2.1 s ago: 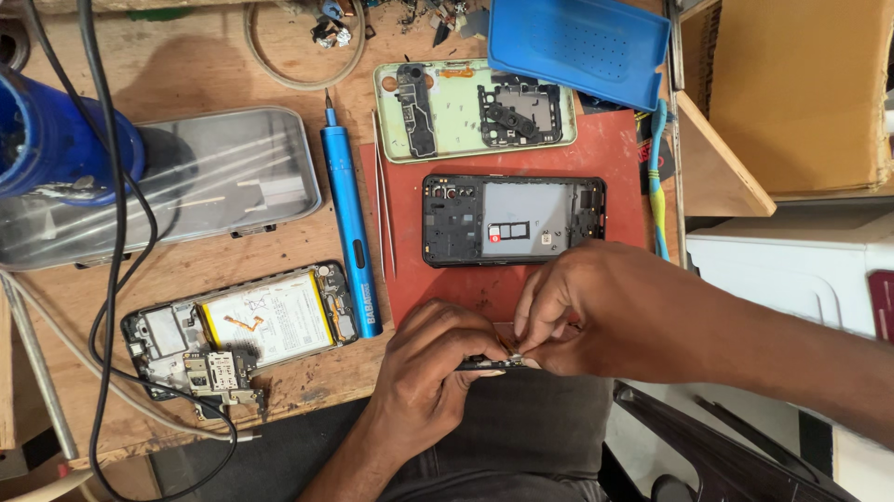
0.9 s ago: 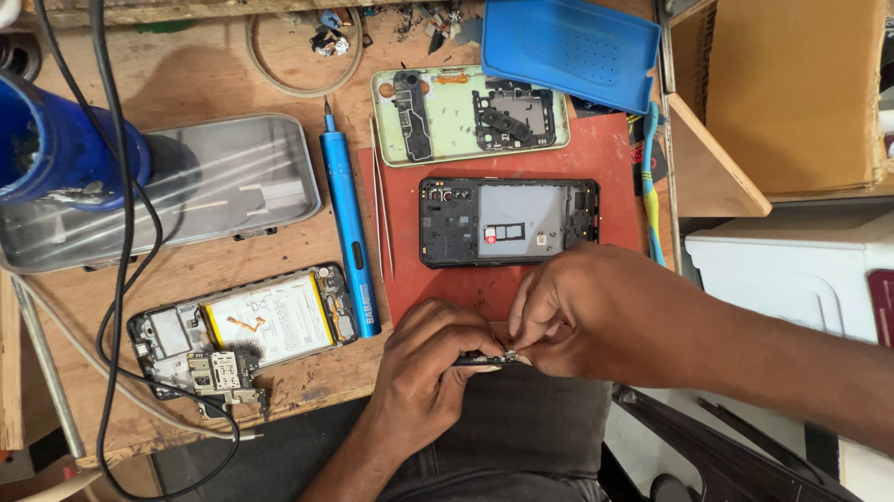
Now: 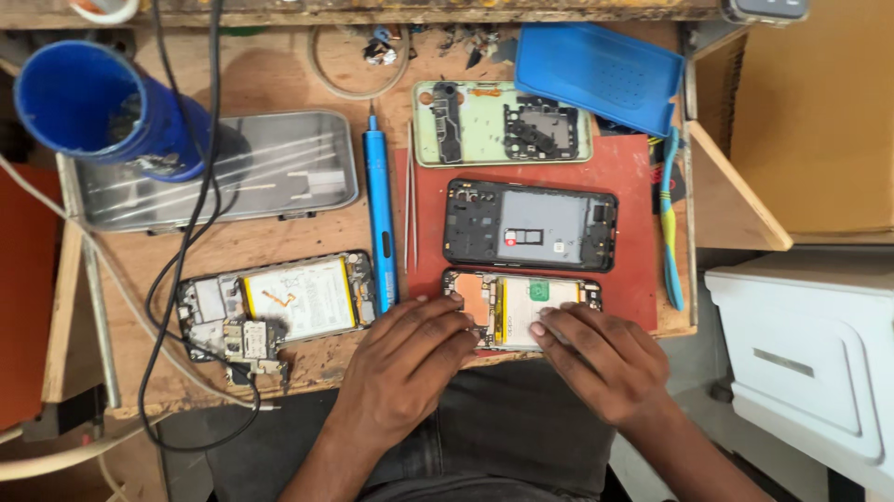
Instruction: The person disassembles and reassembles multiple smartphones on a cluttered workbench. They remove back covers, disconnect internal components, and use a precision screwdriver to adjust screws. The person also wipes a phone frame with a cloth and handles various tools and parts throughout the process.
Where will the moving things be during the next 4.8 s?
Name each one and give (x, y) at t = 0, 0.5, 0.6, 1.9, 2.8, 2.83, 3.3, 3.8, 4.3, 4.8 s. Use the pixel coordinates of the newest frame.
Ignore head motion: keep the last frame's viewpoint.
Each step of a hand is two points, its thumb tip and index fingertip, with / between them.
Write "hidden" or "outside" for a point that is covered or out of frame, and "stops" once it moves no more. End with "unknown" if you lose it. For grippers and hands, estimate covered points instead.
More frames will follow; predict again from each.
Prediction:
black phone midframe: (531, 226) (531, 226) (531, 226) (556, 217) (471, 213) (421, 204) hidden outside hidden hidden
grey phone back cover with black rim: (536, 226) (536, 226) (536, 226) (563, 217) (523, 226) stops
left hand: (467, 355)/(470, 338) (486, 368)/(485, 319) (479, 362)/(485, 316) (531, 274)/(525, 144) (498, 320)/(445, 224) (467, 340)/(399, 202) unknown
right hand: (549, 338)/(541, 322) (530, 330)/(525, 312) (523, 318)/(521, 307) (628, 206)/(627, 187) (589, 175)/(576, 167) (571, 176)/(556, 166) unknown

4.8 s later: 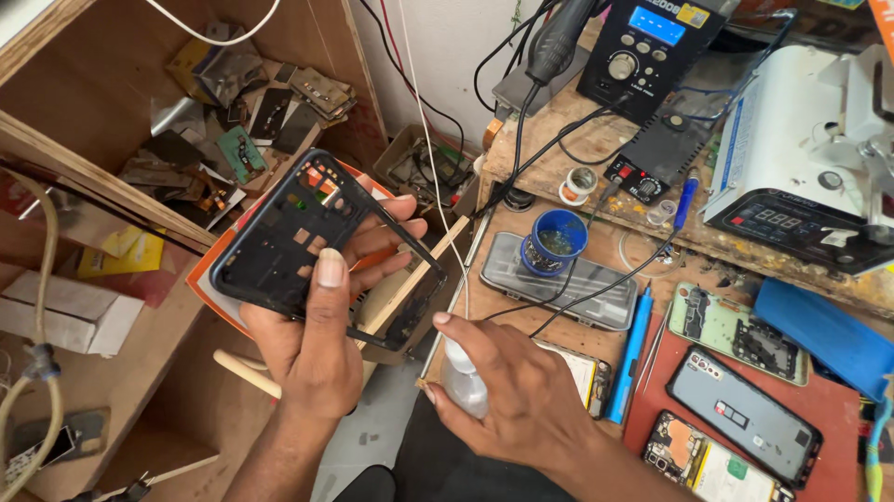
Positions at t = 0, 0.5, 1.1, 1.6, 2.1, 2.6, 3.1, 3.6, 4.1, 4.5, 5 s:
black phone midframe: (331, 251) (328, 257) (318, 261) (328, 277) (359, 270) (362, 261) (306, 282) (298, 308) (327, 308) (336, 306) (335, 319)
clear plastic spray bottle: (465, 374) (479, 338) (480, 341) (427, 364) (500, 288) (507, 305) (658, 263) (732, 104) (719, 150) stops
left hand: (331, 255)/(343, 190) (335, 257)/(355, 194) (230, 319)/(342, 182) (227, 365)/(345, 199) (272, 331)/(383, 193) (285, 327)/(358, 171) (217, 339)/(301, 201) (220, 343)/(289, 237) (270, 327)/(324, 253) (280, 323)/(340, 248) (279, 343)/(337, 267)
right hand: (435, 386)/(450, 314) (455, 342)/(464, 279) (461, 342)/(462, 280) (408, 380)/(393, 317) (484, 288)/(490, 220) (494, 315)/(490, 252) (596, 270)/(665, 208) (713, 89)/(849, 11) (595, 372)/(594, 359) (543, 373)/(543, 362) (527, 367)/(532, 366)

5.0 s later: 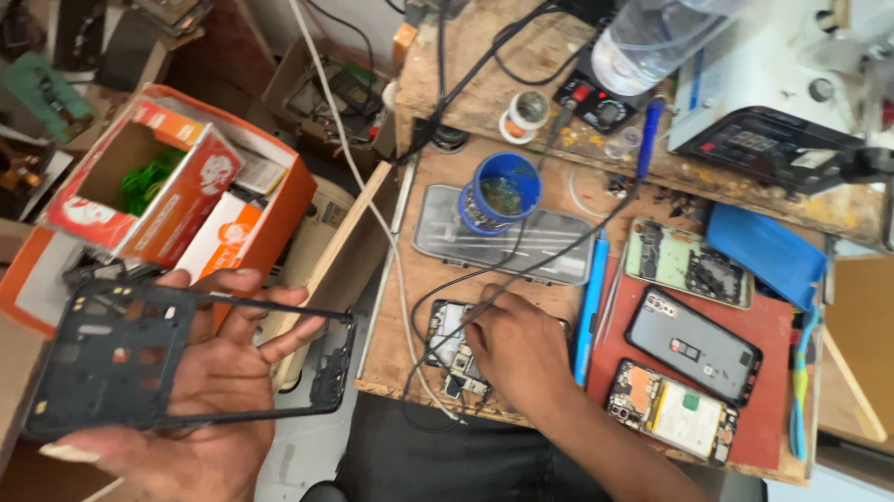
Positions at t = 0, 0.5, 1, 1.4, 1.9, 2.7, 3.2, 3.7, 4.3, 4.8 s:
black phone midframe: (191, 360) (442, 376) (590, 374) (583, 406) (607, 437) (604, 439) (589, 434) (526, 406) (507, 403) (572, 420)
blue electric precision screwdriver: (591, 307) (591, 307) (591, 307) (591, 307) (591, 307) (591, 307) (591, 307) (591, 307) (600, 307) (836, 375)
left hand: (76, 445)/(188, 278) (409, 328)/(460, 309) (575, 338)/(609, 332) (582, 364)/(589, 368) (620, 397)/(624, 401) (613, 401)/(615, 413) (593, 394)/(592, 394) (539, 374)/(541, 350) (518, 377)/(528, 359) (572, 378)/(581, 369)
right hand: (468, 331)/(475, 329) (639, 438)/(650, 431) (751, 489)/(754, 479) (677, 422)/(682, 413) (671, 417)/(665, 402) (706, 433)/(702, 413) (855, 406)/(870, 392) (637, 373)/(638, 365) (620, 360)/(619, 345) outside

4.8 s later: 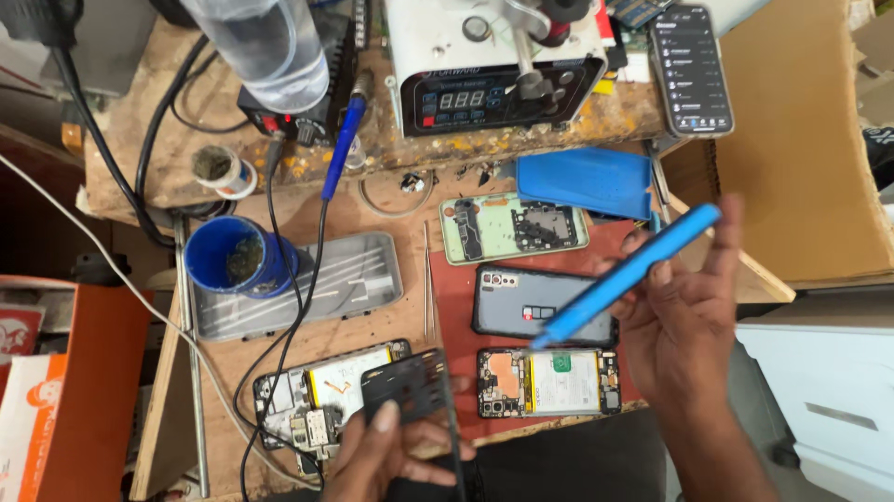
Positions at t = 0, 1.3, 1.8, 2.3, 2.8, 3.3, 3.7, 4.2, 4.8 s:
black phone midframe: (415, 435) (468, 437) (469, 438) (458, 439) (455, 438) (455, 440) (454, 438) (421, 427) (405, 409)
blue electric precision screwdriver: (626, 276) (598, 342) (589, 348) (558, 364) (560, 366) (551, 367) (541, 385) (713, 294) (648, 272)
left hand: (389, 401)/(425, 370) (453, 399)/(489, 407) (453, 399)/(488, 411) (440, 396)/(478, 425) (434, 394)/(476, 406) (434, 393)/(477, 415) (432, 393)/(476, 405) (392, 390)/(448, 376) (383, 387)/(419, 337)
right hand: (653, 271)/(722, 204) (590, 355)/(683, 311) (584, 362)/(662, 326) (566, 381)/(622, 347) (558, 390)/(631, 347) (559, 380)/(638, 349) (551, 391)/(624, 378) (708, 291)/(726, 254) (643, 276)/(643, 243)

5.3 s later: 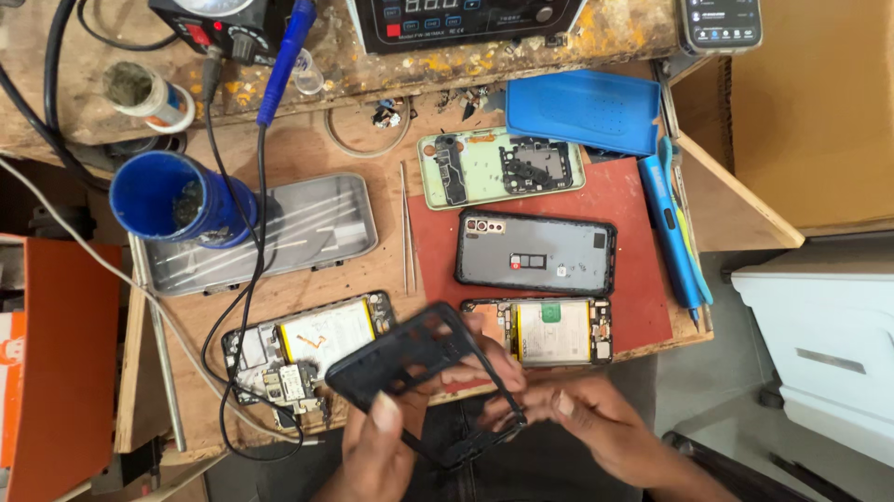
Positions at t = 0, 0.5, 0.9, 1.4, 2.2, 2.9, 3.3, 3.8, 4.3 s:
black phone midframe: (427, 386) (367, 388) (323, 390) (272, 391) (338, 357) (281, 479) (256, 464) (309, 360) (306, 385)
blue and green toothbrush: (683, 226) (683, 226) (683, 226) (668, 177) (522, 352) (453, 392) (452, 397) (577, 480) (435, 411)
left hand: (388, 399)/(460, 326) outside (307, 426)/(365, 392) (247, 418)/(296, 307) (369, 460)/(397, 341) outside/(412, 334) outside/(388, 297) (200, 313)/(298, 267) (219, 333)/(318, 306)
right hand: (558, 400)/(521, 407) (467, 500)/(485, 485) outside (669, 213)/(678, 207) (566, 363)/(537, 340) (501, 403)/(464, 379) (499, 423)/(470, 395) (619, 426)/(508, 422) (463, 402)/(472, 403)

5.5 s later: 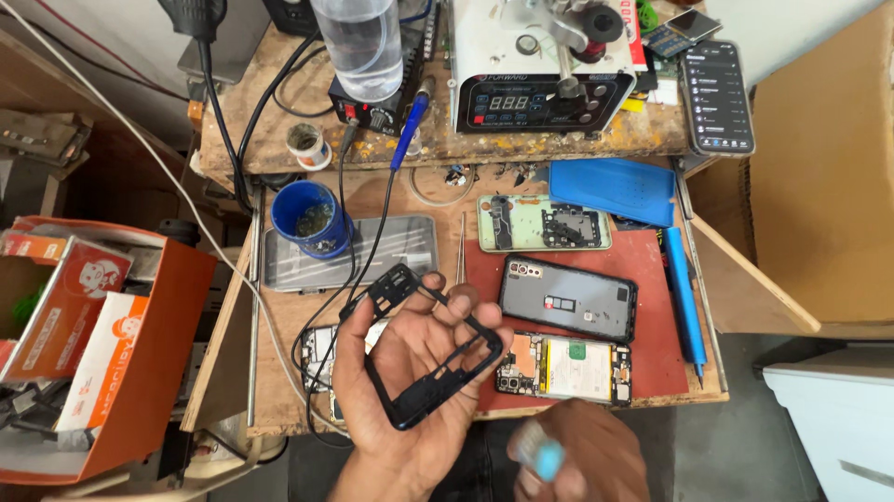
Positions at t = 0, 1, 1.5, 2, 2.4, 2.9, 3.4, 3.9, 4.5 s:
black phone midframe: (423, 344) (384, 340) (439, 371) (511, 389) (600, 376) (570, 372) stops
blue and green toothbrush: (542, 463) (651, 346) (652, 287) (658, 297) stops
left hand: (362, 298)/(435, 287) (350, 317)/(423, 272) (473, 374)/(495, 340) (535, 383)/(561, 359) (460, 351)/(467, 330) (498, 385)/(488, 365) (509, 373)/(493, 357) (505, 371)/(493, 363) (513, 348)/(482, 356)
right hand: (506, 425)/(518, 432) (611, 360)/(610, 323) (649, 318)/(645, 299) (613, 411)/(520, 414) (653, 434)/(675, 353) (624, 420)/(625, 353) (617, 416)/(622, 355) (607, 416)/(615, 342) (608, 413)/(603, 348)

